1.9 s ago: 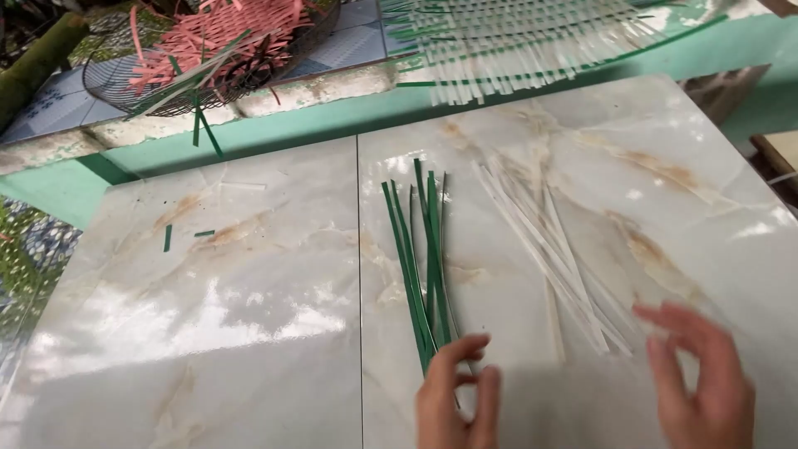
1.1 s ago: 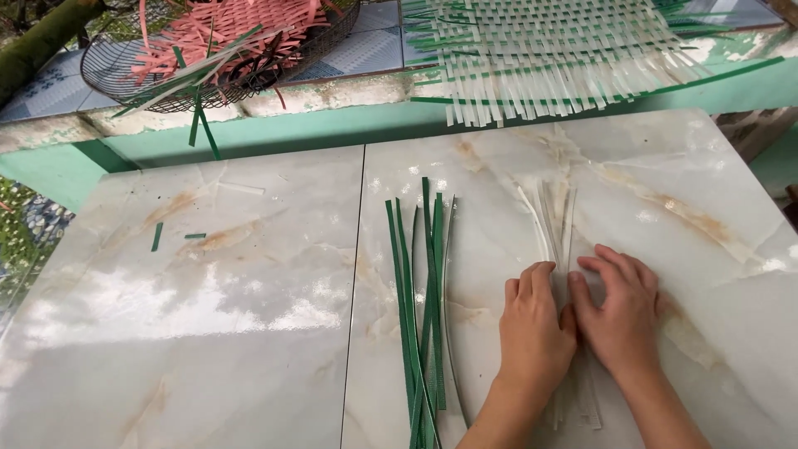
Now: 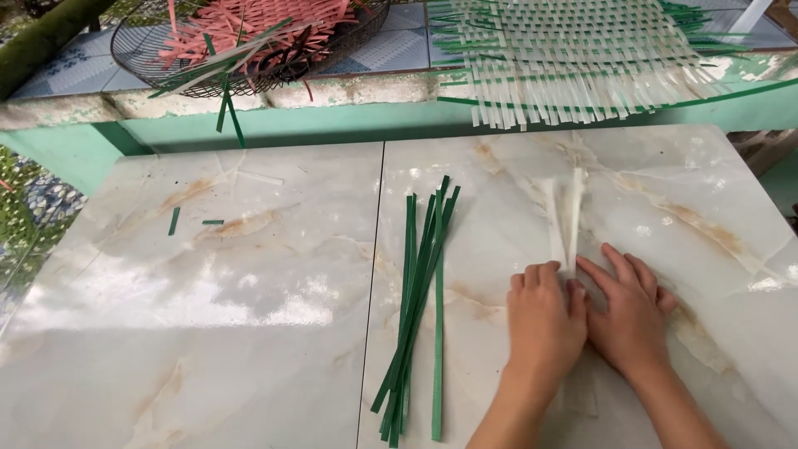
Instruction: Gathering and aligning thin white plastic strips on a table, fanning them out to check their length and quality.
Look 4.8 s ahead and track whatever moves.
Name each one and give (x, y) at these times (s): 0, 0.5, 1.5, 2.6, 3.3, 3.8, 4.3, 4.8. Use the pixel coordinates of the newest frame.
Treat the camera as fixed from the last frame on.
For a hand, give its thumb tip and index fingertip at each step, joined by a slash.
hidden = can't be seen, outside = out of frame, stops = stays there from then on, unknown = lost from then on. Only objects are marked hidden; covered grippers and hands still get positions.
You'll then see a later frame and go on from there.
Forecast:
bundle of white plastic strips: (571, 287) (563, 284) (570, 266) stops
single white plastic strip: hidden hidden (563, 266) (566, 247) (586, 254) (578, 251) (564, 252) (546, 235)
single white plastic strip: hidden hidden (538, 228) (576, 254) (594, 251) (582, 253) (565, 255) (529, 235)
left hand: (575, 288)/(558, 269) (560, 288)/(549, 258) (539, 240)/(550, 241) (576, 246)/(568, 242) (575, 268)/(581, 263) (578, 257)/(574, 246) (566, 248)/(568, 243) (524, 230)/(524, 236)
right hand: (577, 290)/(574, 265) (601, 281)/(576, 270) (576, 245)/(565, 247) (582, 247)/(566, 239) (594, 242)/(597, 260) (584, 250)/(576, 258) (584, 247)/(562, 256) (596, 245)/(576, 240)

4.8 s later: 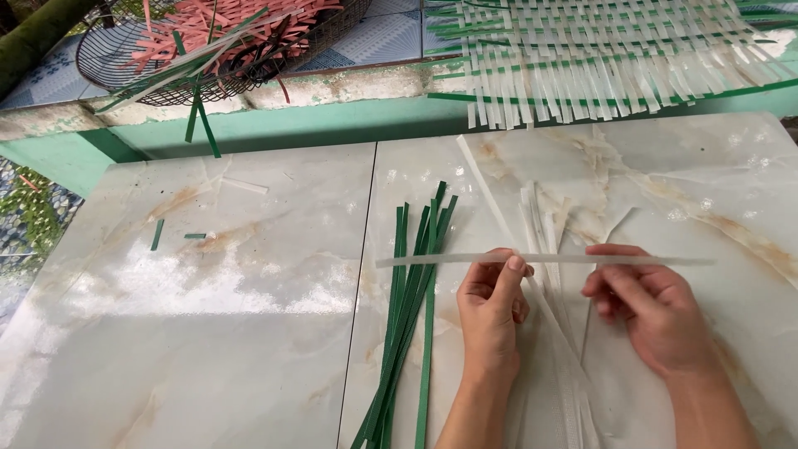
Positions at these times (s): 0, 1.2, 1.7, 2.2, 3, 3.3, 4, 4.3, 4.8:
single white plastic strip: (546, 259) (603, 263) (600, 263) (598, 264) (608, 270) (616, 265) (638, 244) (630, 251) (632, 258)
single white plastic strip: (524, 264) (576, 279) (575, 278) (577, 281) (591, 282) (600, 278) (642, 277) (637, 284) (613, 284)
left hand: (517, 258)/(518, 264) (578, 283)/(576, 283) (575, 282)/(574, 275) (578, 283)/(577, 286) (587, 288)/(589, 283) (586, 288)/(582, 282) (558, 269)/(569, 268) stops
right hand: (609, 270)/(586, 262) (606, 266)/(587, 269) (608, 264)/(589, 270) (596, 276)/(586, 277) (589, 273)/(589, 281) (603, 268)/(608, 273) (640, 248)/(637, 260) (625, 255)/(628, 269) (604, 259)/(604, 266)

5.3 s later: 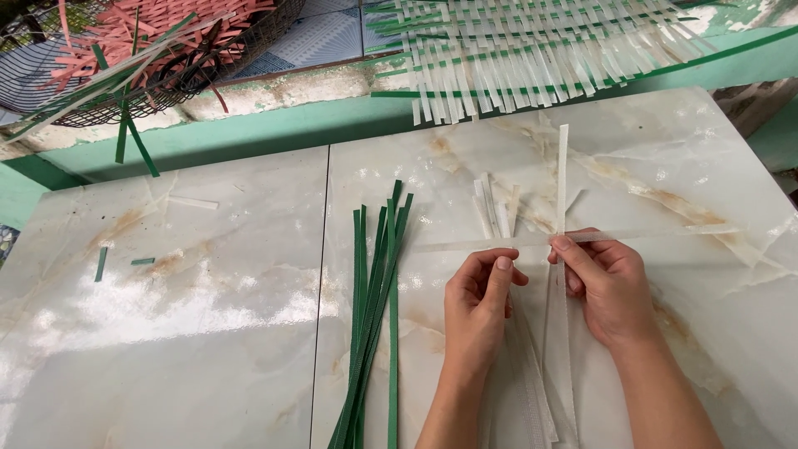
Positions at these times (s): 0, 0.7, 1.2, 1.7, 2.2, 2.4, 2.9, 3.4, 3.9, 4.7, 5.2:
bundle of white plastic strips: (520, 312) (520, 312) (520, 312) (520, 312) (520, 312) (520, 312) (520, 312) (520, 312) (538, 323) (542, 330) (537, 327)
single white plastic strip: (574, 237) (628, 215) (637, 218) hidden hidden hidden hidden hidden hidden hidden hidden
single white plastic strip: (560, 268) (547, 330) hidden hidden hidden hidden hidden hidden hidden hidden hidden
left hand: (505, 259)/(519, 259) (505, 259)/(519, 259) (452, 259)/(466, 243) (440, 262)/(451, 229) (446, 273)/(468, 233) (441, 274)/(466, 236) (422, 275)/(457, 249) (436, 273)/(469, 243) (493, 296)/(520, 265) (489, 306)/(523, 273) (486, 307)/(514, 273)
right hand: (556, 240)/(556, 253) (602, 224)/(593, 237) (639, 219)/(633, 226) (604, 228)/(592, 217) (587, 240)/(565, 238) (618, 258)/(610, 257) (595, 426)/(595, 409) (569, 284)/(554, 284) (568, 309)/(549, 278) (542, 330)/(549, 275) (555, 311)/(558, 284)

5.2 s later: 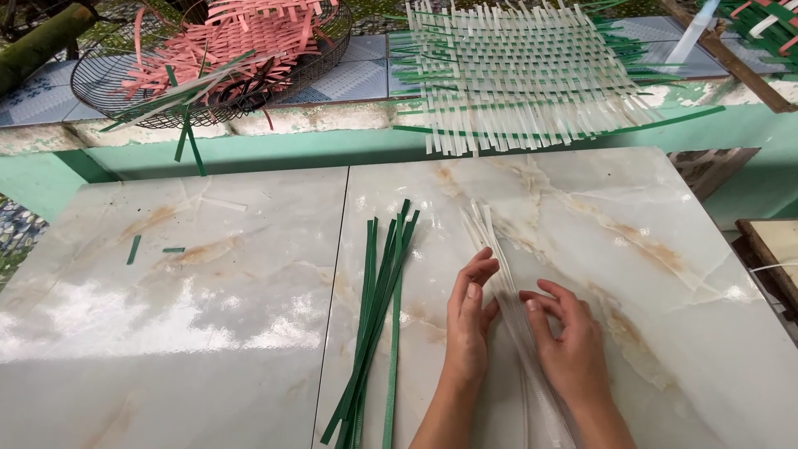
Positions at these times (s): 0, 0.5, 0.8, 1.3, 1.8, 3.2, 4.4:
bundle of white plastic strips: (515, 318) (511, 319) (507, 315) (503, 313) (494, 311) (503, 312) (582, 310)
left hand: (476, 284)/(498, 267) (478, 280)/(502, 265) (468, 277)/(498, 262) (461, 276)/(480, 255) (469, 272)/(466, 260) (524, 296)/(505, 265) (525, 289)/(521, 262)
right hand: (530, 305)/(534, 287) (517, 318)/(528, 287) (525, 316)/(531, 284) (551, 305)/(548, 275) (594, 288)/(578, 277) (607, 275)/(528, 270) (589, 277)/(559, 282)

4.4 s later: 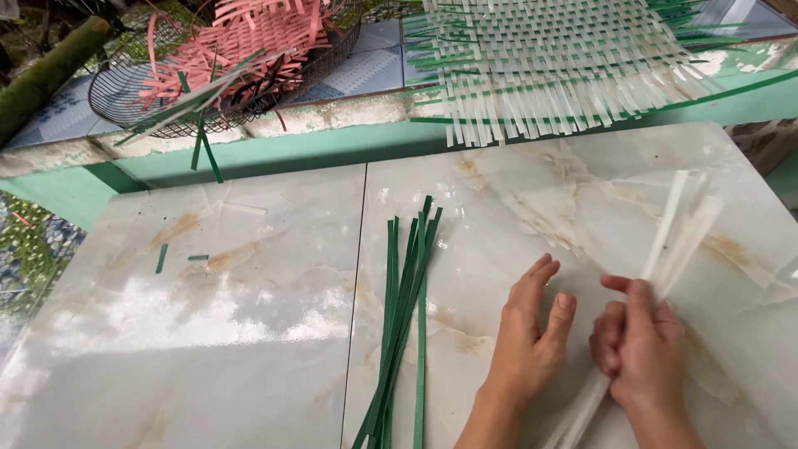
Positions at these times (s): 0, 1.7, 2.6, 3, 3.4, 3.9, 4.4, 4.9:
bundle of white plastic strips: (633, 318) (635, 399) outside outside outside (683, 446) (760, 445) outside
left hand: (566, 298)/(559, 265) outside outside outside outside outside outside outside
right hand: (639, 279)/(603, 284) (619, 346)/(595, 336) (647, 402)/(622, 387) (646, 445)/(618, 427) outside outside outside outside

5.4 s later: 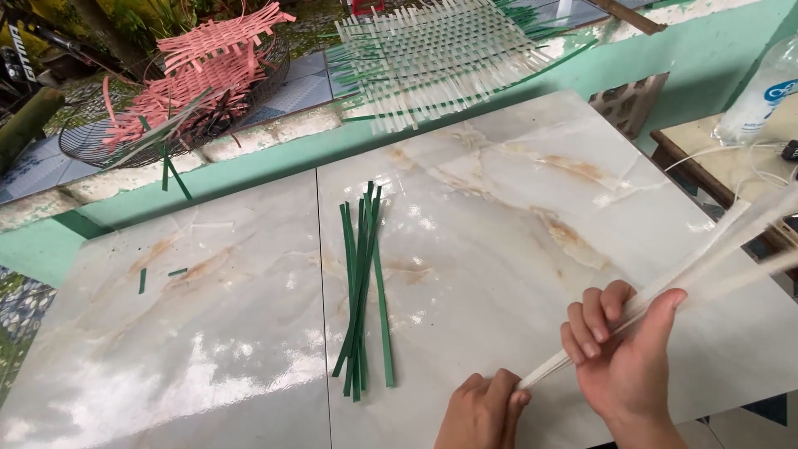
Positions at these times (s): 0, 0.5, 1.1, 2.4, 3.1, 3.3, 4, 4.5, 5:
bundle of white plastic strips: (655, 297) (622, 294) (634, 300) (540, 245) (496, 186) (479, 177) (495, 216) (475, 204) (471, 182)
left hand: (521, 389)/(509, 402) (521, 390)/(499, 413) (525, 395)/(521, 409) (498, 276)/(501, 309) (475, 210)/(486, 227) (467, 200)/(470, 228) (466, 217)/(473, 200) (461, 226)/(462, 215) (461, 209)/(456, 219)
right hand: (686, 294)/(614, 325) (652, 305)/(569, 332) (647, 318)/(583, 352) (539, 229)/(521, 259) (506, 158)/(499, 195) (477, 179)/(472, 199) (500, 228)/(501, 216) (485, 181)/(470, 208) (460, 157)/(460, 185)

